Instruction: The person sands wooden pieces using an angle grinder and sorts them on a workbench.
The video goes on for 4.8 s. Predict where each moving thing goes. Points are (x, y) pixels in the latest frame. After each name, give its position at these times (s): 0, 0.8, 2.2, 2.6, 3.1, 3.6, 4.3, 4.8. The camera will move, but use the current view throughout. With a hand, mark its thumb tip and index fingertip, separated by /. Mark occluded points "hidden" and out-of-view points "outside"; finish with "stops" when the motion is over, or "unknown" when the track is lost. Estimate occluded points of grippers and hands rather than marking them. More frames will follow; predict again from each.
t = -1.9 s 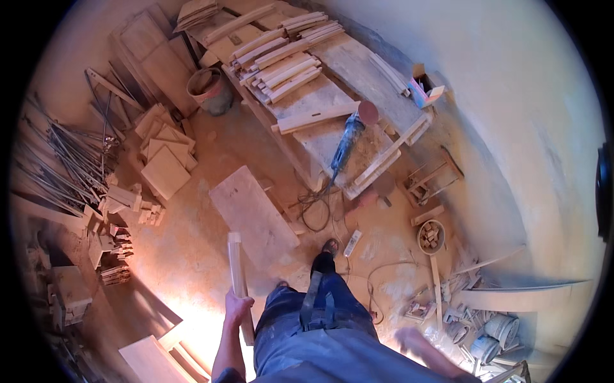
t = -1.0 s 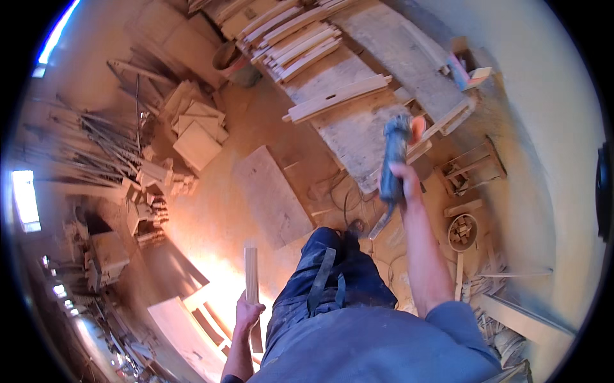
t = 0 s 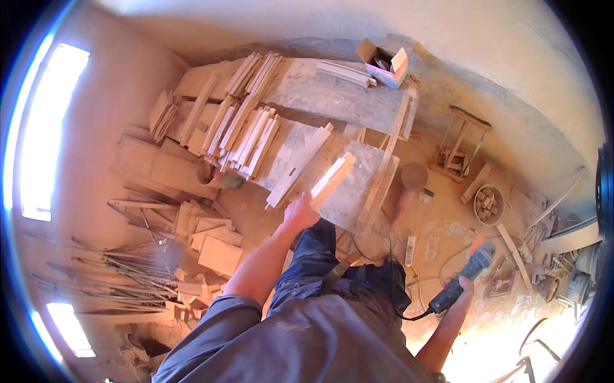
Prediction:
angle grinder with orange sanding disc: (465, 275) (353, 230) (345, 240) (355, 245) (344, 240) (341, 239) (347, 244) (343, 235)
curved slotted wooden rail: (317, 195) (310, 183) (308, 186) (314, 190) (307, 196) stops
left hand: (313, 212)/(307, 195) (309, 194)/(317, 174) (344, 227)/(349, 221) (321, 196)/(324, 179) (313, 205)/(321, 188) (313, 205)/(321, 191) (309, 201)/(319, 184) (303, 202)/(318, 186)
right hand: (460, 281)/(460, 272) (345, 256)/(359, 236) (341, 253)/(349, 239) (352, 256)/(360, 246) (340, 255)/(348, 246) (338, 254)/(348, 246) (344, 259)/(354, 249) (337, 254)/(347, 243)

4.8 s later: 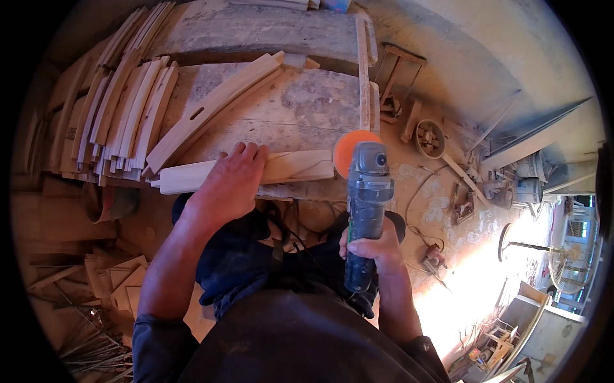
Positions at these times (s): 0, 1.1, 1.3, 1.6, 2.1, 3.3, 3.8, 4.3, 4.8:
angle grinder with orange sanding disc: (366, 209) (385, 216) (388, 217) (390, 219) (379, 200) (390, 210) (371, 205) (373, 204) (388, 214)
left hand: (242, 188)/(261, 150) (265, 176)/(263, 139) (261, 182)/(261, 146) (267, 164)/(267, 137) (284, 182)/(288, 142) (272, 181)/(279, 145) (269, 186)/(282, 151) (269, 187)/(283, 152) (272, 187)/(288, 153)
right hand: (352, 247)/(350, 222) (370, 247)/(367, 225) (373, 251)/(369, 222) (372, 255)/(371, 225) (364, 232)/(361, 212) (375, 246)/(371, 218) (358, 243)/(354, 217) (361, 241)/(357, 213) (377, 249)/(371, 221)

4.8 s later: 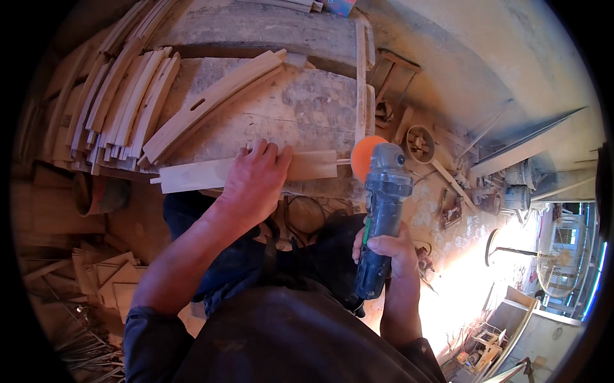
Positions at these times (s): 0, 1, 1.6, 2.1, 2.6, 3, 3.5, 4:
angle grinder with orange sanding disc: (383, 211) (395, 229) (386, 217) (379, 202) (383, 200) (392, 216) (379, 223) (380, 221)
curved slotted wooden rail: (250, 171) (256, 163) (262, 151) (262, 151) (261, 152) (262, 160) (258, 166) (258, 164)
left hand: (269, 182)/(286, 148) (219, 157)/(226, 160) (280, 167)/(283, 131) (281, 167)/(284, 134) (280, 167)/(284, 137) (287, 176)/(286, 142) (286, 181)/(289, 152) (285, 181)/(289, 150)
right hand: (372, 244)/(366, 218) (388, 254)/(379, 233) (370, 244)/(368, 223) (368, 234)/(363, 213) (370, 232)/(367, 211) (377, 250)/(374, 222) (369, 251)/(363, 229) (368, 249)/(364, 231)

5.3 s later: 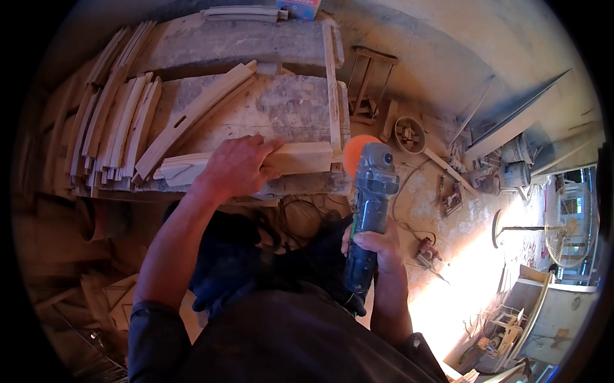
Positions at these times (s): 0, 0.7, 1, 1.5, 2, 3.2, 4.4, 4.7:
angle grinder with orange sanding disc: (370, 209) (362, 207) (375, 210) (361, 187) (361, 186) (391, 215) (427, 190) (431, 186)
curved slotted wooden rail: (247, 162) (246, 163) (247, 160) (248, 155) (247, 156) (242, 159) (250, 47) (250, 47)
left hand: (273, 173)/(276, 141) (276, 175)/(279, 144) (274, 176)/(277, 139) (271, 170)/(268, 142) (270, 173)/(267, 144) (229, 178)/(235, 142) (248, 34)/(248, 18) (245, 30)/(250, 12)
right hand: (359, 238)/(354, 217) (351, 237)/(348, 221) (364, 238)/(360, 216) (351, 218)/(346, 199) (352, 220)/(348, 199) (383, 237)/(378, 224) (408, 200)/(402, 202) (408, 194)/(403, 196)

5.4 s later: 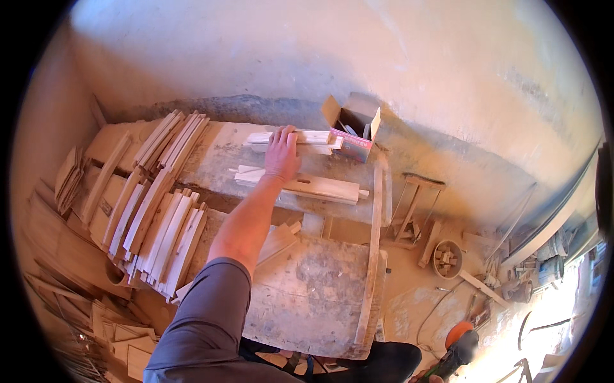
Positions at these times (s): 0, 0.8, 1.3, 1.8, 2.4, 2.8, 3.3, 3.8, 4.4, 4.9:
angle grinder with orange sanding disc: (455, 356) (458, 356) (431, 363) (388, 368) (385, 364) (381, 361) (386, 382) outside outside outside
curved slotted wooden rail: (274, 243) (274, 243) (257, 265) (286, 302) (285, 307) (284, 307) (286, 321) (284, 323) (283, 324) (284, 312)
short grooved wooden rail: (292, 142) (302, 151) stops
left hand: (295, 150)/(296, 135) (297, 171)/(291, 157) (262, 287)/(258, 262) (293, 327)/(302, 305) (292, 331)/(300, 308) (291, 332)/(300, 309) (302, 342)/(296, 327) (302, 344)/(296, 334) (302, 344)/(296, 334) (302, 330)/(299, 313)
right hand: (424, 358)/(423, 354) (428, 366)/(429, 358) (417, 380)/(419, 365) outside/(375, 368) outside/(372, 367) outside/(368, 368) outside/(373, 381) outside outside outside

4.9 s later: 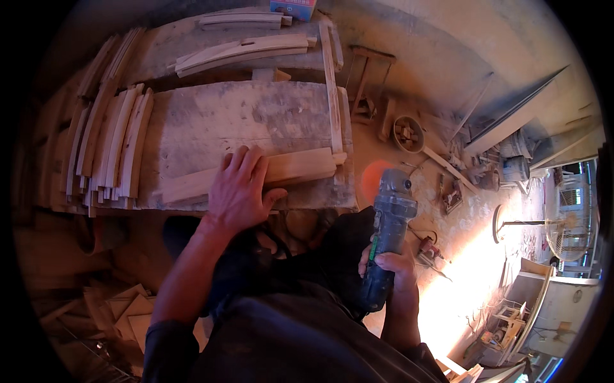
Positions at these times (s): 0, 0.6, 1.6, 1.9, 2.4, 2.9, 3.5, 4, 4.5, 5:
angle grinder with orange sanding disc: (389, 232) (372, 214) (380, 213) (368, 199) (370, 196) (385, 202) (386, 213) (372, 220) (370, 214) (357, 207)
curved slotted wooden rail: (249, 175) (248, 169) (247, 164) (246, 160) (245, 158) (253, 146) (241, 166) (242, 150) (241, 160) (239, 160)
left hand: (273, 184)/(264, 161) (272, 178)/(269, 146) (270, 175)/(270, 143) (271, 172)/(270, 136) (272, 171)/(270, 136) (264, 146)/(256, 113) (245, 196)/(235, 179) (270, 168)/(267, 136) (275, 177)/(271, 142) (277, 177)/(273, 148)
right hand: (380, 259)/(372, 241) (361, 246)/(357, 221) (371, 243)/(362, 224) (359, 230)/(353, 213) (360, 229)/(355, 209) (375, 229)/(369, 209) (375, 243)/(370, 217) (359, 252)/(356, 224) (356, 246)/(353, 228) (346, 241)/(344, 219)

